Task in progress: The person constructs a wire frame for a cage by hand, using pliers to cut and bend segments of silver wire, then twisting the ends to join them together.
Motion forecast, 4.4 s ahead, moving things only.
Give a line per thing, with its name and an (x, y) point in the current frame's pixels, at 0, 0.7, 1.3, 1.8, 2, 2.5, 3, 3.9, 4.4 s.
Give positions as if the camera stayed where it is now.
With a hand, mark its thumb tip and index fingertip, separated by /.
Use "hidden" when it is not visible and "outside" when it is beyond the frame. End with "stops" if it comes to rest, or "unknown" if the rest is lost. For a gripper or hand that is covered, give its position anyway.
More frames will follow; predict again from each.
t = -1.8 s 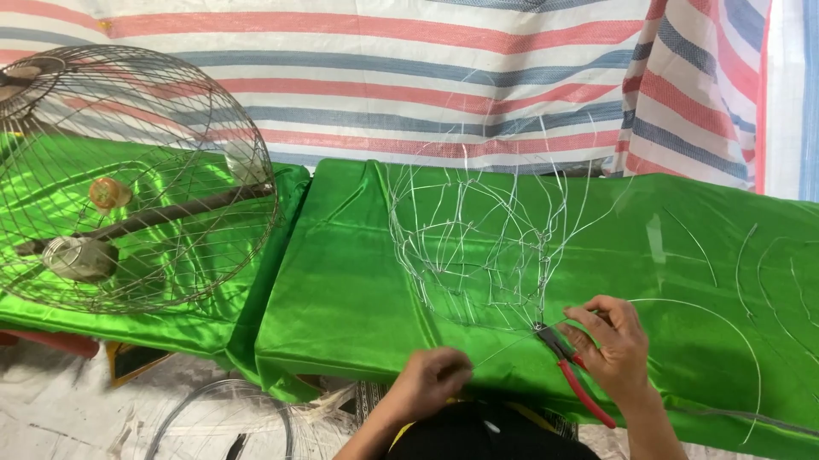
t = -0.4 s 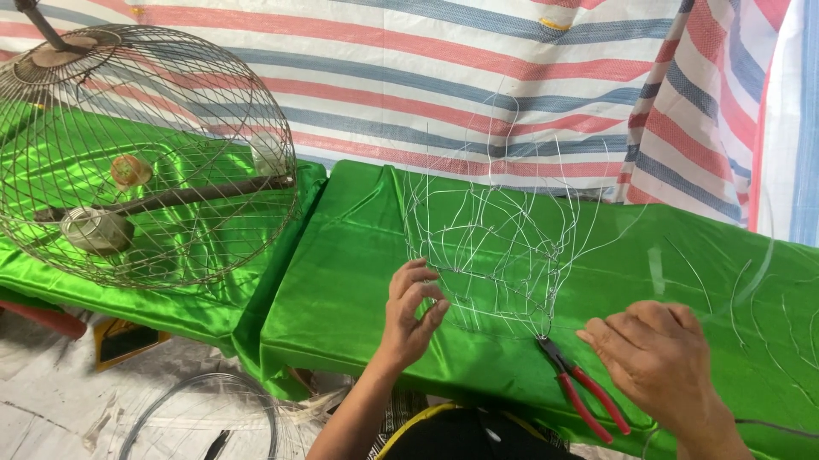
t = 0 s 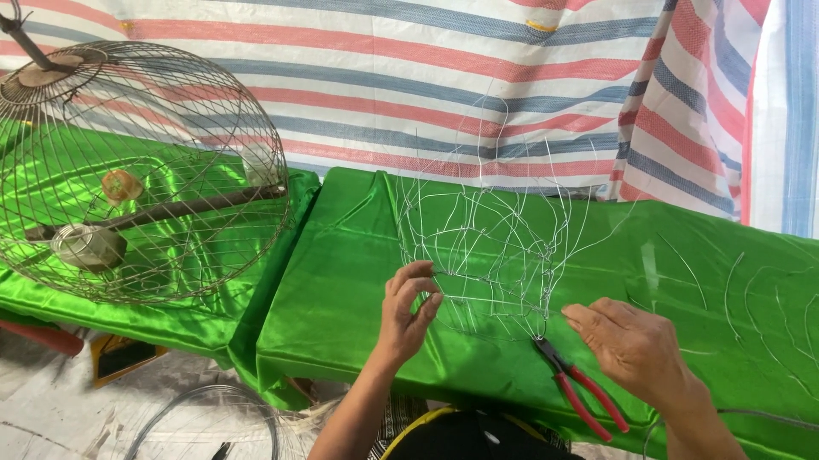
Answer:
long silver wire strand: (601, 322) (584, 311) (585, 309) (593, 291) (593, 292) (600, 297) (627, 307) (622, 322) (637, 312)
left hand: (438, 296)/(438, 291) (438, 295)/(436, 276) (448, 293)/(449, 291) (440, 290)/(436, 271) (445, 292)/(434, 272) (447, 288)/(446, 279) (453, 286)/(456, 286) (466, 291)/(467, 286) (477, 291)/(480, 289)
right hand: (574, 327)/(567, 309) (590, 319)/(564, 296) (587, 317)/(559, 294) (581, 298)/(558, 276) (583, 298)/(562, 276) (581, 300)/(560, 278) (545, 298)/(536, 282) (530, 301)/(526, 298) (538, 295)/(534, 284)

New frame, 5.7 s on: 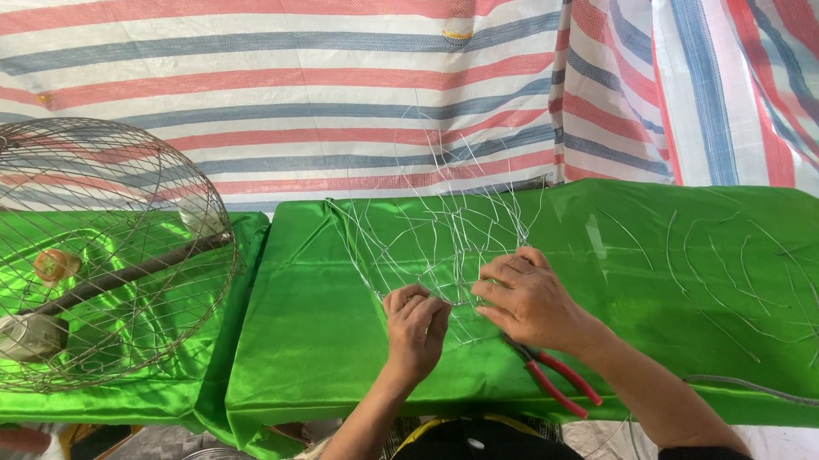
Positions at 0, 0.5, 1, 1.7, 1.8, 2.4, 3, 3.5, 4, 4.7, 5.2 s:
red-handled pliers: (535, 360) (535, 360) (535, 360) (535, 360) (535, 360) (535, 360) (535, 360) (535, 360) (535, 360) (553, 350) (554, 361)
unfinished silver wire cage frame: (448, 257) (448, 258) (448, 257) (448, 257) (447, 256) (450, 258) (450, 256) (447, 256) (447, 256) (467, 246) (474, 252)
long silver wire strand: (576, 310) (574, 312) (573, 308) (574, 311) (573, 310) (576, 307) (577, 309) (575, 308) (577, 309) (604, 305) (615, 316)
left hand: (449, 306)/(444, 307) (451, 305)/(447, 305) (449, 309)/(445, 311) (454, 305)/(451, 308) (456, 305)/(452, 309) (461, 307)/(459, 311) (460, 303)/(456, 305) (459, 302)/(456, 304) (457, 303)/(454, 303) (448, 286)/(452, 292) (459, 305)/(456, 301)
right hand: (478, 311)/(475, 288) (480, 315)/(463, 289) (493, 311)/(488, 299) (471, 298)/(470, 285) (469, 298)/(472, 282) (488, 293)/(482, 275) (487, 286)/(462, 284) (471, 304)/(473, 295) (474, 302)/(469, 290) (554, 338)/(551, 329) (538, 382)/(553, 369)

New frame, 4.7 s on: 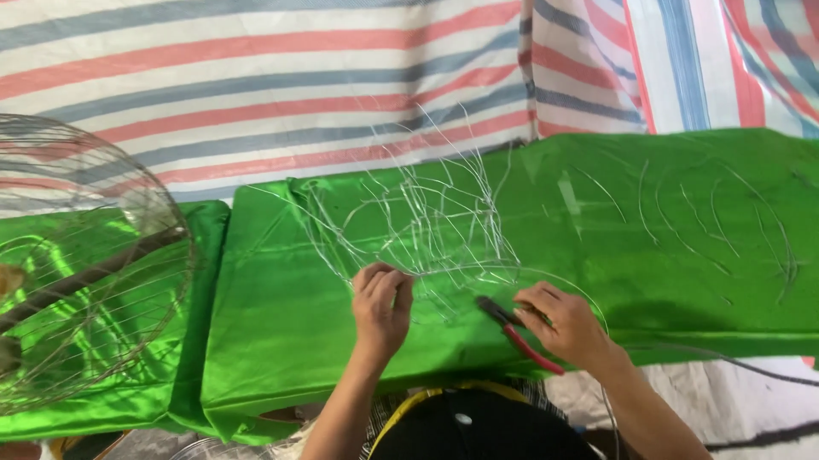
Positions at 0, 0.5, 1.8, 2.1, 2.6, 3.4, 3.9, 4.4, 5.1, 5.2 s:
red-handled pliers: (514, 327) (522, 336) (463, 338) (456, 333) (457, 335) (447, 348) (506, 354) (575, 328) (579, 345) (584, 341)
unfinished silver wire cage frame: (422, 233) (433, 234) (417, 241) (415, 242) (409, 243) (403, 247) (415, 233) stops
long silver wire strand: (559, 279) (571, 288) (550, 286) (549, 287) (543, 289) (525, 291) (507, 289) (480, 280) (470, 302) (470, 300)
left hand: (407, 275)/(411, 280) (420, 293)/(417, 289) (414, 297)/(411, 290) (413, 298)/(412, 294) (419, 307)/(406, 293) (400, 327)/(402, 329) (334, 333)/(349, 332) (307, 327)/(316, 332) (295, 338)/(299, 347) (298, 342)/(311, 349)
right hand: (520, 313)/(517, 305) (512, 356)/(525, 341) (468, 358)/(459, 337) (459, 349)/(455, 335) (457, 346)/(454, 338) (451, 364)/(444, 354) (516, 368)/(497, 352) (576, 332)/(562, 301) (568, 353)/(556, 340) (572, 350)/(559, 337)

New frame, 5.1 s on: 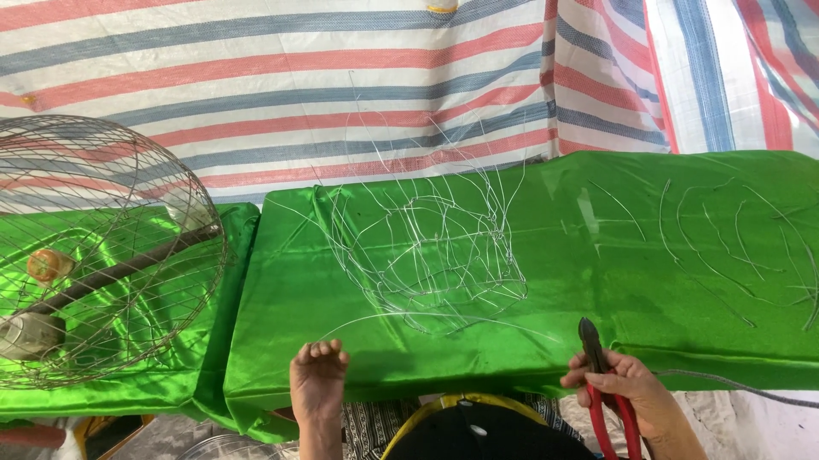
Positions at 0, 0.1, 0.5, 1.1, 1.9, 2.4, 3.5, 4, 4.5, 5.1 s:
red-handled pliers: (600, 373) (606, 371) (612, 330) (559, 354) (501, 431) (448, 423) (488, 383) (478, 374) (448, 370) (445, 363)
long silver wire strand: (486, 321) (486, 318) (488, 296) (473, 395) (488, 388) (445, 377) (374, 353) (371, 353) (381, 361) (387, 364)
left hand: (307, 347)/(311, 356) (310, 351)/(323, 359) (328, 380)/(343, 376) (292, 411)/(286, 408) (338, 414)/(332, 400) (261, 419)/(282, 407) (388, 339)/(394, 299) (376, 348)/(397, 332) (378, 369)/(400, 347) (389, 372)/(410, 346)
right hand: (587, 381)/(575, 366) (593, 379)/(579, 364) (599, 335)/(587, 320) (548, 363)/(530, 352) outside/(457, 441) (453, 450)/(419, 422) (495, 410)/(458, 384) (477, 399)/(448, 375) (449, 391)/(425, 373) (445, 386)/(427, 378)

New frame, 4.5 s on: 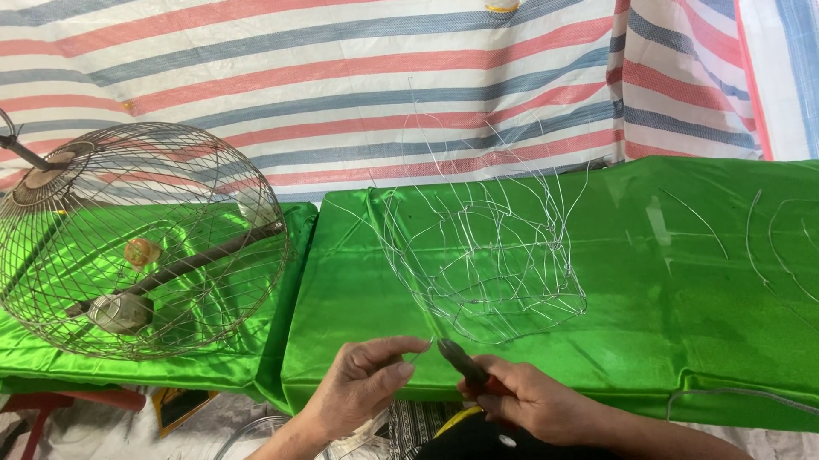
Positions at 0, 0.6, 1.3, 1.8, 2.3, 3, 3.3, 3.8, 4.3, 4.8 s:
red-handled pliers: (479, 378) (476, 372) (482, 376) (472, 329) (473, 313) (477, 330) (474, 315) (477, 316) (473, 312) (508, 379)
long silver wire strand: (409, 363) (416, 366) (422, 374) (419, 350) (421, 351) (420, 365) (425, 365) (433, 371) (427, 367) (417, 374)
left hand: (406, 371)/(429, 351) (417, 375)/(439, 351) (417, 384)/(441, 358) (416, 352)/(433, 326) (425, 333)/(433, 311) (427, 346)/(439, 321) (429, 341)/(442, 312) (431, 346)/(442, 310) (432, 334)/(444, 316) (428, 367)/(445, 356)
right hand: (478, 400)/(455, 380) (475, 395)/(457, 384) (475, 412)/(450, 375) (467, 348)/(472, 338) (485, 317)/(488, 308) (474, 352)/(468, 320) (474, 337)/(470, 295) (472, 330)/(472, 294) (490, 335)/(468, 297) (508, 409)/(465, 394)

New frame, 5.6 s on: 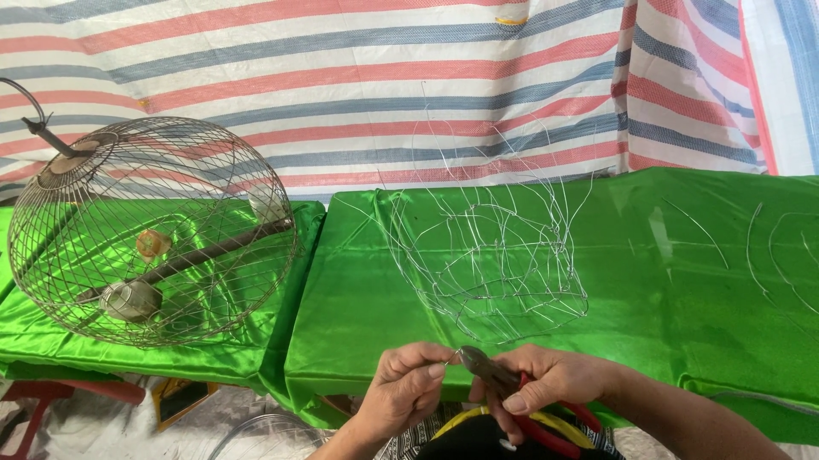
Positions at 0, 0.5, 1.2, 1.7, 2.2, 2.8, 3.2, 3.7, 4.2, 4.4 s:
red-handled pliers: (509, 382) (499, 366) (476, 323) (479, 333) (493, 363) stops
long silver wire strand: (427, 372) (432, 368) (446, 399) (440, 402) (437, 402) (436, 409) (440, 409) (445, 406) stops
left hand: (438, 370)/(455, 359) (441, 356)/(459, 332) (445, 330)/(448, 302) (443, 331)/(450, 315) (445, 364)/(462, 352) (451, 374)/(462, 357) (456, 378)/(464, 358) (462, 377)/(470, 364) stops
right hand: (509, 410)/(477, 408) (488, 386)/(483, 385) (471, 337)/(475, 324) (478, 357)/(473, 334) (484, 388)/(467, 356) (488, 390)/(466, 349) (486, 389)/(464, 348) (489, 387)/(466, 347) (490, 387)/(469, 352) (489, 388)/(469, 355)

